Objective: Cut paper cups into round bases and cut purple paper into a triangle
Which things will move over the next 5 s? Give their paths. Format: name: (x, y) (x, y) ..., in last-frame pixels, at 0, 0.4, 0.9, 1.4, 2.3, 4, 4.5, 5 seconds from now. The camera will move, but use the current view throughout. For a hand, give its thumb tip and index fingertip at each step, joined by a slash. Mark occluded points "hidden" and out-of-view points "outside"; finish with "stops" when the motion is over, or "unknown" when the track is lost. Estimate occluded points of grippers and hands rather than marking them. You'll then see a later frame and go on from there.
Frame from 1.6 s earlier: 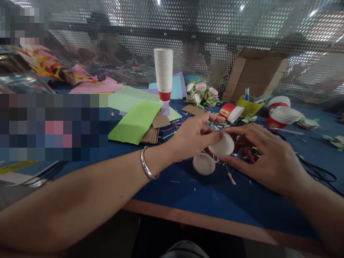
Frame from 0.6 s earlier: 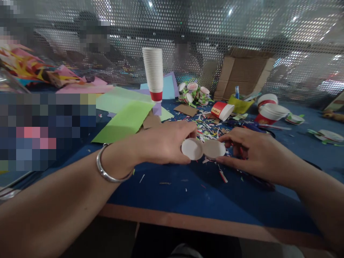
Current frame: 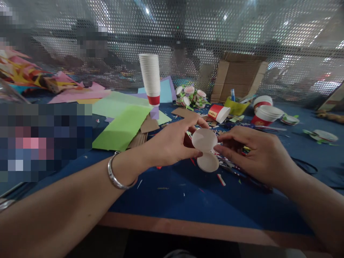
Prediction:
white paper cup base with red line: (204, 140) (206, 143) (209, 145) (197, 128) (189, 114) (199, 124) (209, 131) (213, 133)
scissors with red and yellow handles: (245, 150) (245, 150) (245, 150) (245, 150) (250, 157) (260, 129) (241, 144) (243, 145)
left hand: (207, 156)/(209, 131) (212, 162)/(214, 134) (217, 163)/(219, 135) (206, 146)/(204, 120) (201, 123)/(189, 109) (217, 137)/(193, 117) (228, 149)/(200, 123) (230, 153)/(202, 124)
right hand: (216, 149)/(215, 143) (216, 146)/(215, 147) (219, 144)/(217, 148) (224, 138)/(224, 142) (244, 146)/(242, 148) (242, 152)/(230, 131) (219, 152)/(221, 139) (227, 146)/(231, 150)

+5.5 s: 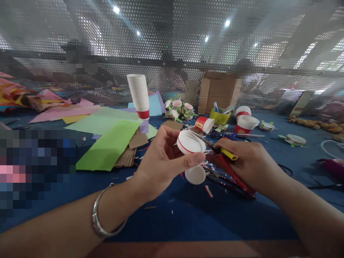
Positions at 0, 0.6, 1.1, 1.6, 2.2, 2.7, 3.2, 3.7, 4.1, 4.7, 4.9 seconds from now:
white paper cup base with red line: (191, 143) (195, 147) (197, 149) (198, 152) (197, 148) (198, 150) (199, 154) (199, 155) (199, 158) (198, 156) (198, 152)
left hand: (206, 157)/(184, 140) (210, 165)/(188, 141) (210, 168)/(190, 144) (208, 168)/(191, 146) (205, 158)/(192, 145) (205, 157)/(193, 146) (204, 162)/(196, 148) (206, 165)/(195, 148) (205, 168)/(196, 152) (199, 156)/(201, 152) (202, 157)/(201, 147)
right hand: (214, 155)/(217, 158) (222, 155)/(220, 158) (223, 155)/(219, 156) (226, 155)/(219, 156) (223, 154)/(219, 157) (228, 156)/(218, 156) stops

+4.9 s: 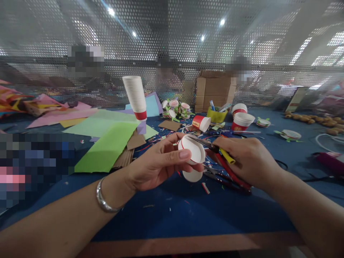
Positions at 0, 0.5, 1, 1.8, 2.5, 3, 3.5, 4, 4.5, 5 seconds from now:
left hand: (194, 155)/(195, 145) (197, 158)/(192, 138) (195, 161)/(190, 145) (193, 168)/(190, 147) (187, 168)/(192, 151) (189, 155)/(195, 141) (201, 163)/(191, 145) (192, 158)/(193, 145) (192, 161)/(194, 146) (190, 160)/(195, 144)
right hand: (224, 153)/(214, 153) (216, 151)/(212, 152) (219, 152)/(212, 153) stops

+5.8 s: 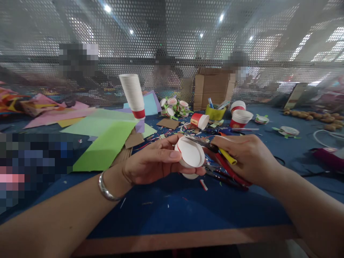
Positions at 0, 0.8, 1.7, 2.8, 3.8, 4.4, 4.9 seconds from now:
white paper cup base with red line: (190, 153) (190, 146) (192, 147) (190, 144) (189, 145) (192, 148) (192, 149)
left hand: (183, 157)/(198, 150) (191, 150)/(186, 138) (190, 154)/(189, 140) (188, 145)/(190, 140) (184, 139)/(193, 141) (185, 143)/(194, 144) (184, 142)/(193, 146)

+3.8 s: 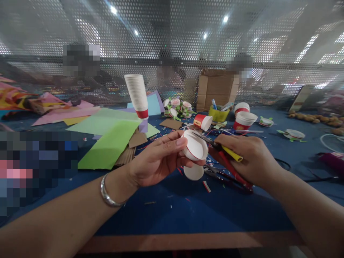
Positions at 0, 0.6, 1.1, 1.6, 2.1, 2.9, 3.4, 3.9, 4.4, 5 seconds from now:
white paper cup base: (193, 172) (193, 172) (193, 172) (193, 172) (193, 172) (193, 172) (193, 172) (191, 166) (187, 169) (183, 160)
white paper cup base with red line: (194, 146) (196, 148) (197, 150) (196, 152) (187, 144) (174, 171) (171, 147) (179, 137) (176, 139) (178, 142)
scissors with red and yellow handles: (222, 153) (222, 153) (223, 154) (223, 154) (224, 146) (225, 154) (221, 156) stops
left hand: (189, 139)/(197, 142) (190, 143)/(198, 144) (189, 143)/(198, 147) (188, 142)/(202, 148) (183, 137)/(195, 139) (184, 166)/(183, 160) (178, 141)/(177, 137) (182, 137)/(184, 135) (178, 136)/(182, 137) (176, 134)/(180, 131)
right hand: (220, 149)/(215, 151) (223, 150)/(215, 152) (224, 151)/(215, 152) (224, 151)/(216, 153) (213, 143)/(222, 149) (220, 153)/(216, 148) (206, 157)/(203, 152) (201, 170)/(200, 174) (200, 170)/(199, 171) (199, 165)/(197, 168)

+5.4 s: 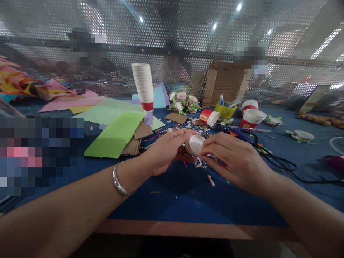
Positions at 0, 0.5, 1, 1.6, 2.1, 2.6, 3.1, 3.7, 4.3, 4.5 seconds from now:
white paper cup base: (197, 145) (196, 145) (197, 146) (195, 146) (190, 139) (175, 133) (175, 137) (178, 132) (182, 133) (179, 131)
white paper cup base with red line: (189, 145) (194, 148) (196, 148) (193, 144) (189, 138) (176, 133) (179, 137) (181, 131) (186, 132) (184, 130)
dark metal pliers-style hole punch: (230, 174) (230, 174) (230, 174) (230, 174) (230, 174) (230, 174) (230, 174) (224, 162) (204, 145) (200, 141)
left hand: (193, 132)/(199, 135) (200, 148)/(201, 137) (206, 154)/(200, 138) (204, 145)/(193, 137) (197, 135)/(185, 132) (180, 128)/(173, 125) (181, 124)/(184, 123) (179, 127)/(186, 121) (184, 127)/(190, 120) (180, 124)/(187, 117)
right hand: (205, 156)/(202, 157) (205, 155)/(200, 155) (205, 147)/(202, 139) (226, 127)/(222, 127) (230, 131)/(224, 132) (227, 153)/(224, 152) (228, 154)/(230, 155) (226, 157)/(229, 160) (208, 141)/(209, 145) (202, 141)/(202, 142)

